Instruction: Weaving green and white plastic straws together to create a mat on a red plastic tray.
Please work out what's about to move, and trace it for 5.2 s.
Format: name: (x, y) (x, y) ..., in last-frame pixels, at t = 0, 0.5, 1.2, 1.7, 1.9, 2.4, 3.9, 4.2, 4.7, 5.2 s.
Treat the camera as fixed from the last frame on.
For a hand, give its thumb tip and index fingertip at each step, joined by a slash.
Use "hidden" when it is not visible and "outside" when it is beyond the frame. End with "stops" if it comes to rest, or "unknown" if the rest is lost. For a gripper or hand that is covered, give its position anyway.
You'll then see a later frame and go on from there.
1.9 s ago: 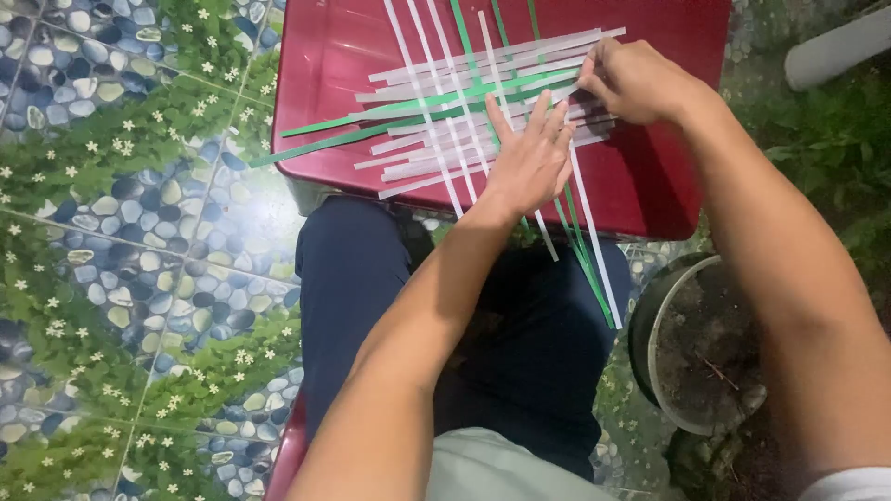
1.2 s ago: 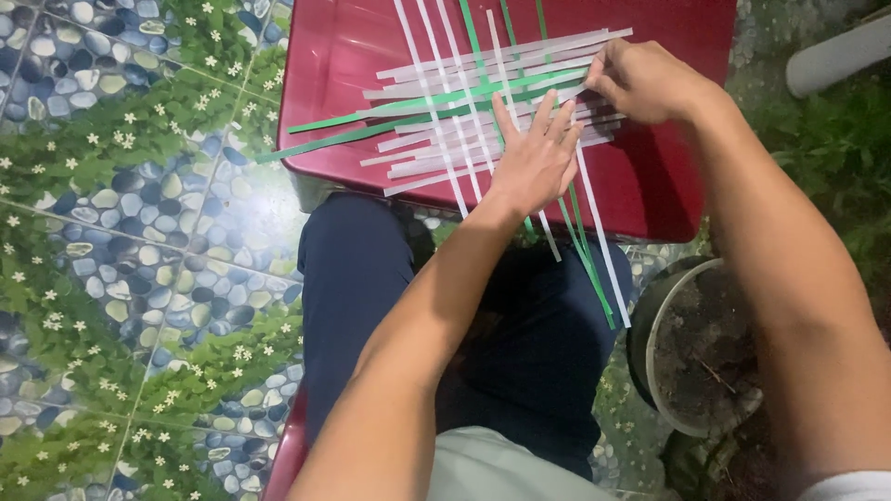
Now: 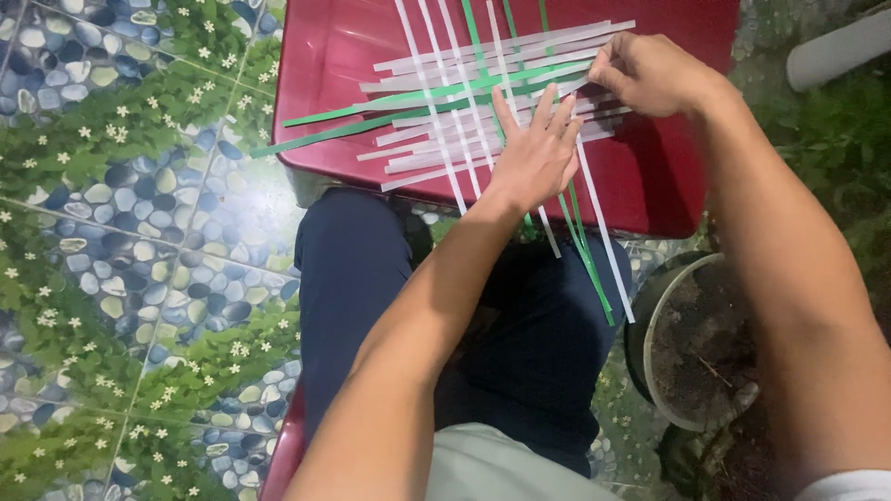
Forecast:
left hand: (579, 157)/(581, 115) (579, 159)/(580, 116) (576, 149)/(576, 103) (575, 143)/(559, 112) (574, 143)/(565, 93) (582, 142)/(570, 80) (581, 146)/(564, 88) (580, 146)/(564, 87) (580, 143)/(564, 84) (575, 143)/(558, 82)
right hand: (592, 72)/(601, 79) (591, 69)/(600, 82) (601, 101)/(592, 83) (592, 96)/(582, 86) (589, 97)/(583, 86) (590, 217)/(601, 206) (598, 214)/(604, 210) (596, 213)/(605, 204) (587, 86)/(597, 59) (597, 75)/(603, 54)

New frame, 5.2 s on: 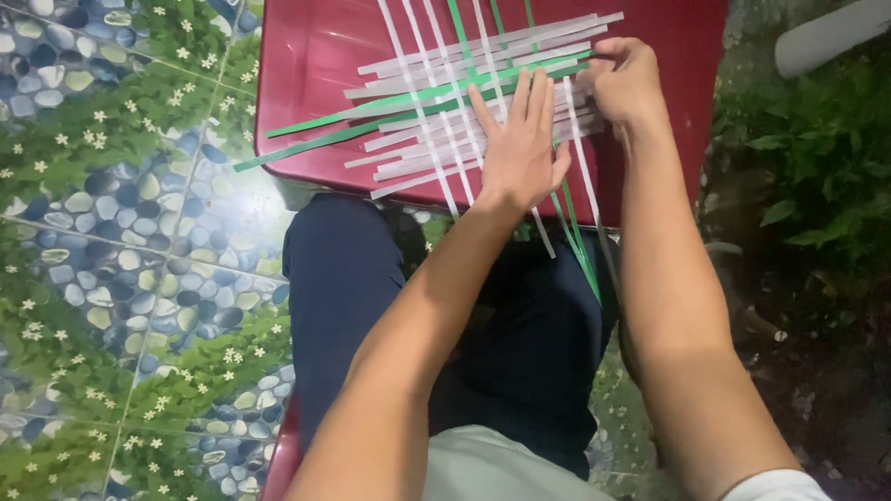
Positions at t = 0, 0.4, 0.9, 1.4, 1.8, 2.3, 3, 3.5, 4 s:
right hand: (591, 71)/(597, 49) (573, 83)/(575, 67) (571, 79)/(582, 68) (576, 89)/(585, 61) (603, 202)/(615, 190) (602, 198)/(603, 190) (615, 180)/(620, 170) (574, 71)/(577, 73) (584, 79)/(582, 64)

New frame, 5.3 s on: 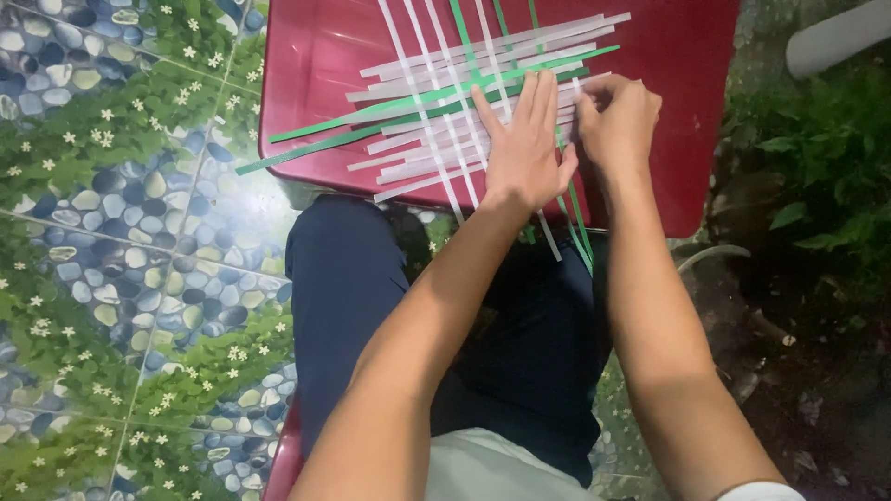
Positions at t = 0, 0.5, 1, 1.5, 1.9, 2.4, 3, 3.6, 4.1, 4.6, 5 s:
white plastic straw: (603, 199) (611, 199) (606, 193) (614, 191) (619, 191) (623, 184) (605, 197) (603, 199) (603, 197) (593, 196) (585, 197)
right hand: (582, 94)/(580, 95) (601, 94)/(594, 87) (592, 99)/(605, 82) (589, 99)/(601, 82) (603, 103)/(607, 86) (602, 167)/(615, 155) (601, 166)/(593, 151) (605, 174)/(593, 159) (600, 174)/(588, 162) (592, 171)/(580, 155) (594, 124)/(587, 113)

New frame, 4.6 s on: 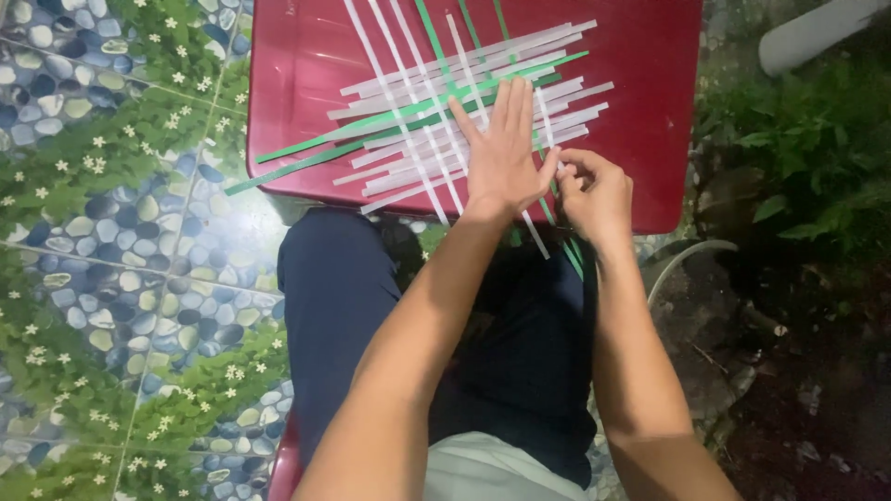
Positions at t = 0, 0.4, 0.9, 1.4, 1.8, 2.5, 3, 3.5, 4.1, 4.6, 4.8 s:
left hand: (561, 146)/(531, 82) (559, 146)/(536, 85) (558, 145)/(529, 82) (558, 145)/(527, 81) (557, 145)/(526, 82) (556, 145)/(537, 86) (571, 156)/(526, 83) (559, 134)/(528, 78) (561, 136)/(529, 80) (562, 142)/(550, 86) (564, 144)/(549, 86)
right hand: (569, 172)/(557, 157) (567, 127)/(560, 117) (553, 83)/(556, 57) (543, 63)/(554, 60) (543, 67)/(554, 58) (540, 65)/(557, 60) (542, 66)/(558, 66) (586, 103)/(591, 96) (574, 171)/(575, 165) (566, 166)/(564, 156) (569, 163)/(566, 150)

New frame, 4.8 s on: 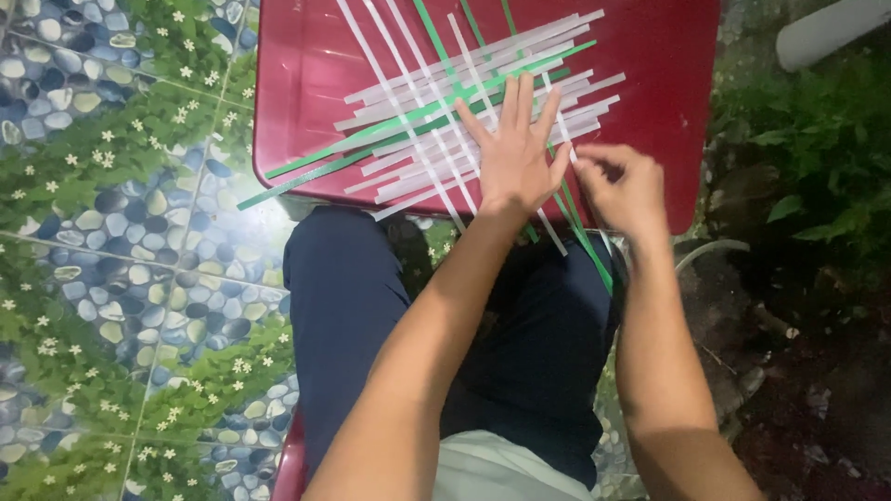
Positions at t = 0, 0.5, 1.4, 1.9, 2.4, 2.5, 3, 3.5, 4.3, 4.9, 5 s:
white plastic straw: (586, 184) (583, 185) (585, 187) (584, 187) (583, 190) (583, 190) (582, 188) (585, 187) (607, 177) (599, 179) (596, 182)
right hand: (580, 163)/(577, 150) (569, 77)/(596, 97) (547, 83)/(566, 47) (555, 82)/(550, 67) (554, 83)/(556, 58) (554, 82)/(553, 59) (555, 77)/(546, 63) (554, 78)/(550, 54) (548, 78)/(563, 66) (601, 184)/(602, 177) (605, 190)/(602, 184)

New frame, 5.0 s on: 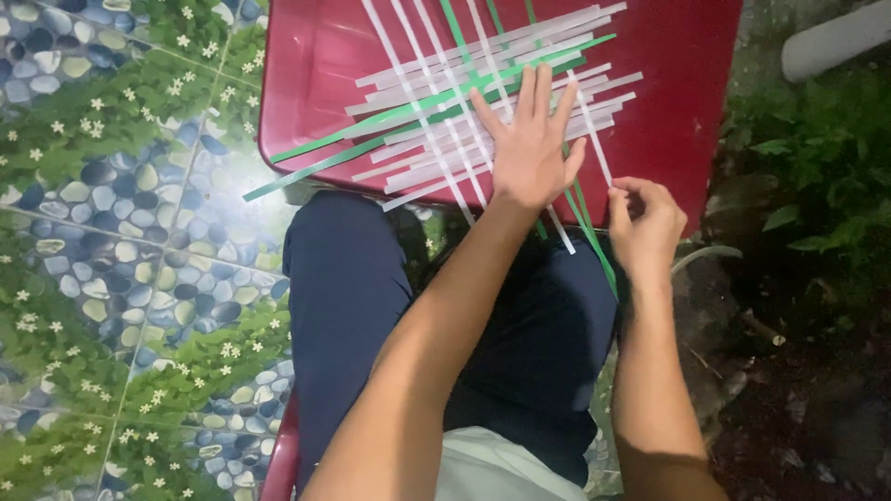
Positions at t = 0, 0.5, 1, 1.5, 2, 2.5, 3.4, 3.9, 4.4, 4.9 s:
left hand: (590, 140)/(577, 79) (591, 128)/(555, 68) (589, 135)/(563, 68) (591, 138)/(556, 69) stops
right hand: (618, 191)/(615, 185) (617, 192)/(616, 184) (619, 190)/(617, 183) (616, 192)/(614, 185) (616, 192)/(615, 189) (608, 115)/(604, 113) (585, 74)/(601, 46) (624, 206)/(626, 200) (615, 195)/(620, 191) (618, 192)/(621, 187)

